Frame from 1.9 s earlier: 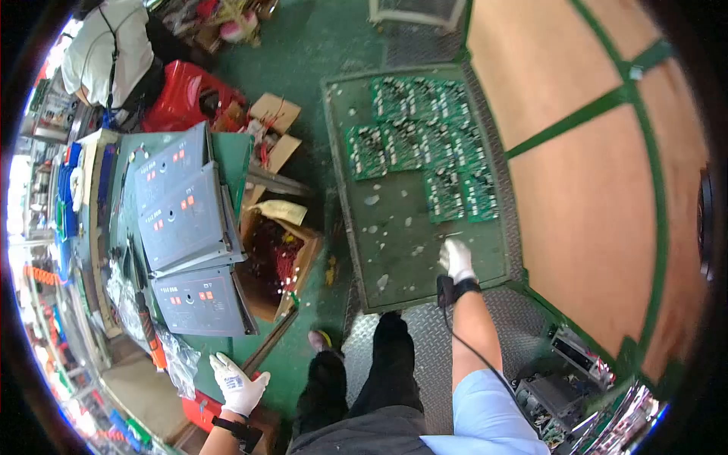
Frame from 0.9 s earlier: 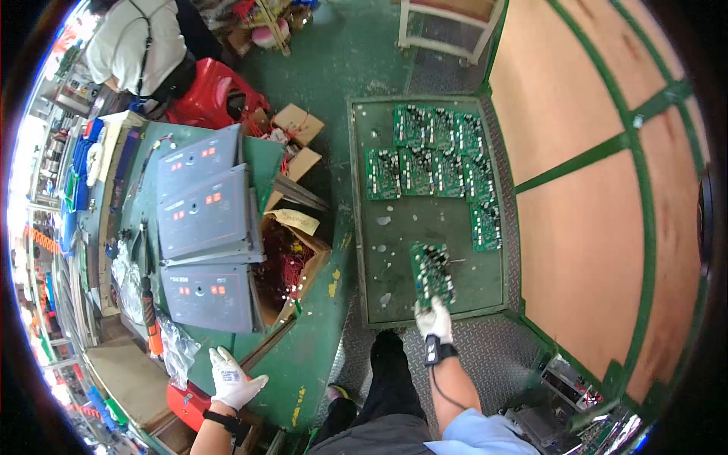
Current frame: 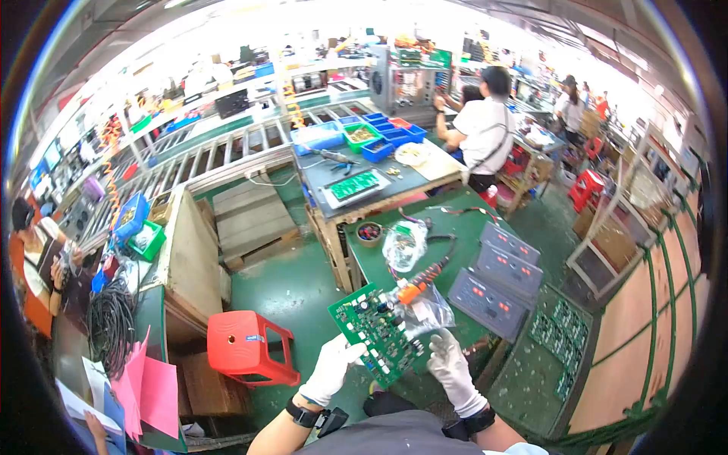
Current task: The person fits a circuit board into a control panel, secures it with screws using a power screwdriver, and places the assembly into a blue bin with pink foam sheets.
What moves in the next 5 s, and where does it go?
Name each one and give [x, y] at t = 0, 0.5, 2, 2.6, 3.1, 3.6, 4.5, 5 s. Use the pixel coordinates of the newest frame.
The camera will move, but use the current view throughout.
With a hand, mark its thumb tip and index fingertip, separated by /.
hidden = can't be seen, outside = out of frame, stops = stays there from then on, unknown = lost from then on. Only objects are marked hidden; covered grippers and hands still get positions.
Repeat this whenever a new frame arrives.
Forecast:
green circuit board with components: [377, 332] [340, 243] [374, 173] [368, 169] [365, 164] [351, 159] [343, 168] [339, 165]
gray control panel with green inner board: [354, 188] [354, 188] [354, 188] [354, 170] [349, 156] [342, 110] stops
left hand: [364, 345]/[369, 336] [327, 248]/[332, 246] [326, 183]/[327, 185] [330, 179]/[329, 191] [332, 178]/[329, 184] [345, 160]/[352, 167] [343, 164]/[350, 171] [339, 160]/[345, 166]
right hand: [424, 362]/[436, 332] [353, 256]/[341, 253] [379, 183]/[377, 183] [353, 173]/[375, 186] [346, 178]/[379, 172] [334, 173]/[367, 164] [347, 177]/[360, 176] [343, 178]/[354, 173]

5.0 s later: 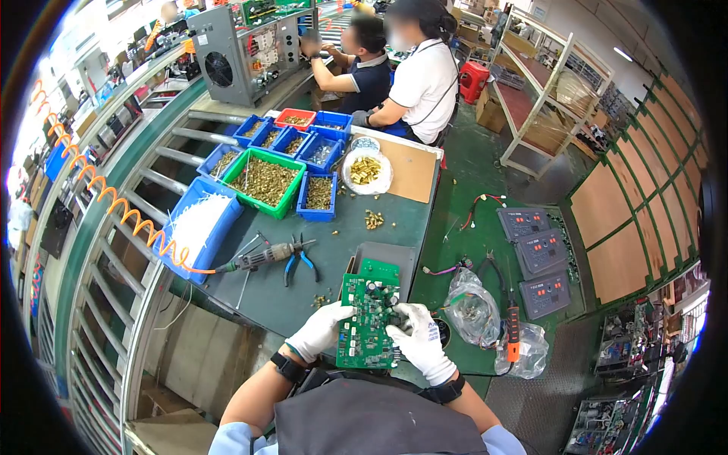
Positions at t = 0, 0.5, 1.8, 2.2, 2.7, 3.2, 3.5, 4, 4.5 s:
green circuit board with components: [369, 321] [368, 316] [403, 300] [412, 294] [400, 254] [385, 258] stops
gray control panel with green inner board: [381, 271] [381, 271] [381, 271] [355, 291] [355, 296] [367, 285] [372, 282] [370, 284] [368, 286]
left hand: [354, 309]/[368, 306] [346, 303]/[362, 302] [323, 320]/[319, 325] [343, 334]/[346, 338] [354, 306]/[361, 297] [343, 281]/[354, 285] [341, 275]/[354, 280] stops
right hand: [390, 332]/[397, 309] [404, 327]/[404, 306] [417, 314]/[422, 305] [421, 300]/[423, 292] [420, 257]/[418, 259] [403, 255]/[403, 256] stops

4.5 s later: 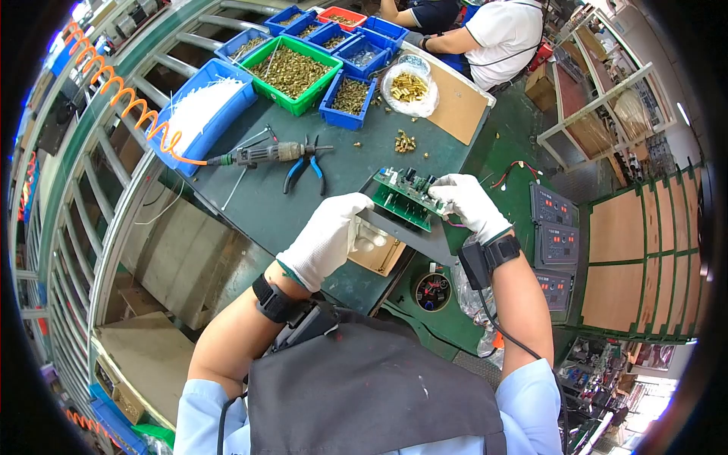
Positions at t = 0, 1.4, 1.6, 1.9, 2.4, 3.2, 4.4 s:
green circuit board with components: [409, 189] [410, 188] [410, 188] [410, 188] [410, 189] [387, 220] [404, 225]
orange and black power screwdriver: [498, 340] [498, 340] [498, 340] [498, 340] [498, 340] [498, 340] [531, 315]
left hand: [362, 196]/[375, 205] [360, 190]/[374, 201] [359, 191]/[373, 201] [362, 188]/[374, 199] [361, 193]/[372, 203] [337, 248]/[338, 228] [394, 264]/[408, 240]
right hand: [433, 189]/[431, 191] [433, 188]/[431, 189] [433, 188]/[431, 189] [432, 188]/[430, 189] [430, 196]/[430, 195] [409, 228]/[418, 214] [512, 308]/[521, 303]

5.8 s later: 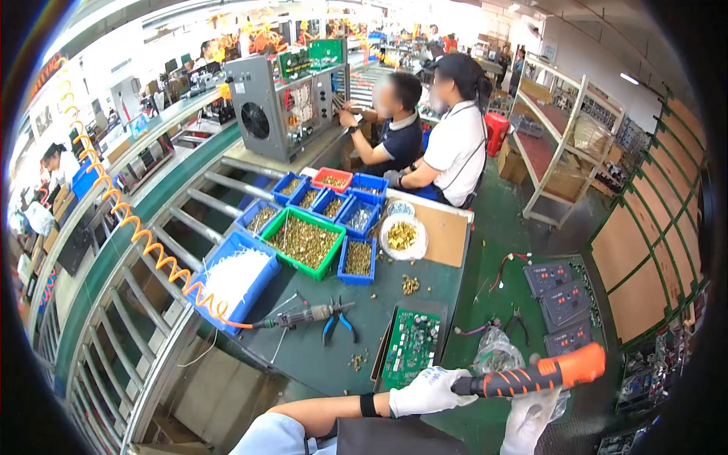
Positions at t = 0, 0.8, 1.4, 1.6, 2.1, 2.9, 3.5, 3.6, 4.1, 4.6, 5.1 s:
orange and black power screwdriver: [537, 374] [586, 406] [577, 396] [593, 384] [580, 384] [581, 388] [573, 378] [579, 377] [541, 355] [503, 296] [474, 278]
small screw: hidden hidden hidden hidden [428, 370] [429, 376] [433, 372] [441, 368] [441, 350] hidden hidden
left hand: [473, 399]/[467, 386] [343, 384]/[341, 379] [353, 365]/[350, 363] [369, 361]/[370, 356] [419, 368]/[429, 372] [421, 370]/[431, 374] [417, 368]/[424, 361] [401, 361]/[398, 338] [411, 377]/[411, 339] [412, 375]/[412, 338] unknown
right hand: [538, 406]/[565, 362] [599, 403]/[616, 365] [591, 393]/[603, 361] [617, 379]/[623, 342] [607, 386]/[607, 340] [602, 386]/[604, 341] [603, 375]/[599, 338] [605, 375]/[605, 333] [524, 355]/[548, 315] [485, 296]/[507, 263] [451, 286]/[478, 253]

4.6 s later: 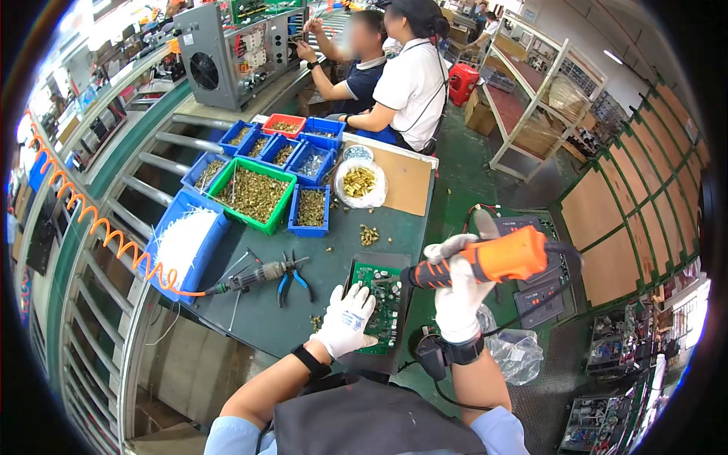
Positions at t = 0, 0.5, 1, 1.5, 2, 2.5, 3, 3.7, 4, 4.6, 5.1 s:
orange and black power screwdriver: [480, 260] [450, 242] [401, 224] [425, 221] [529, 336] [538, 348] [557, 350] [557, 353] [566, 356] [548, 304] [493, 263]
small screw: hidden hidden hidden hidden hidden hidden [371, 336] [371, 335] [372, 343] [443, 306] hidden
right hand: [454, 255]/[481, 216] [412, 241]/[445, 203] [363, 245]/[371, 215] [379, 239]/[397, 192] [551, 350]/[548, 275] [544, 361]/[544, 297] [576, 356]/[558, 326] [579, 357]/[575, 302] [587, 367]/[585, 302] [529, 298]/[541, 273] [458, 264]/[483, 226]

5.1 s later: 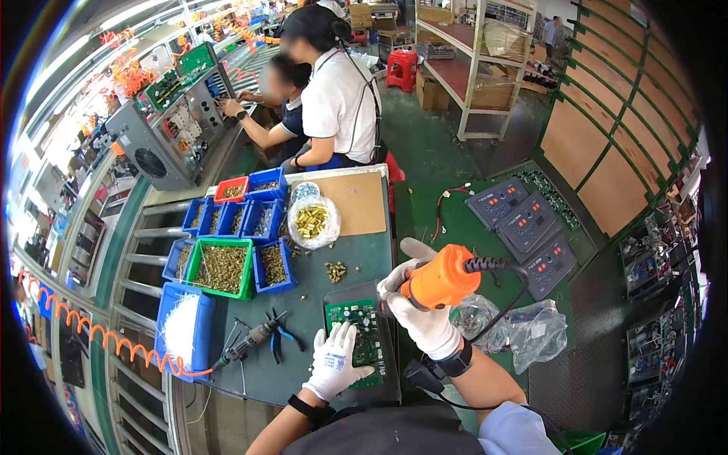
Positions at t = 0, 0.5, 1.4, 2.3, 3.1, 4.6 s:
orange and black power screwdriver: [435, 282] [413, 276] [335, 272] [541, 396] [534, 385] [527, 437]
left hand: [371, 369]/[353, 329] [370, 369]/[353, 329] [371, 372]/[353, 332] [307, 373]/[307, 369] [329, 373]/[337, 361] [333, 391]/[349, 388]
right hand: [391, 297]/[410, 245] [370, 293]/[382, 256] [320, 315]/[314, 273] [563, 412]/[570, 328] [562, 393]/[556, 320] outside/[569, 365]

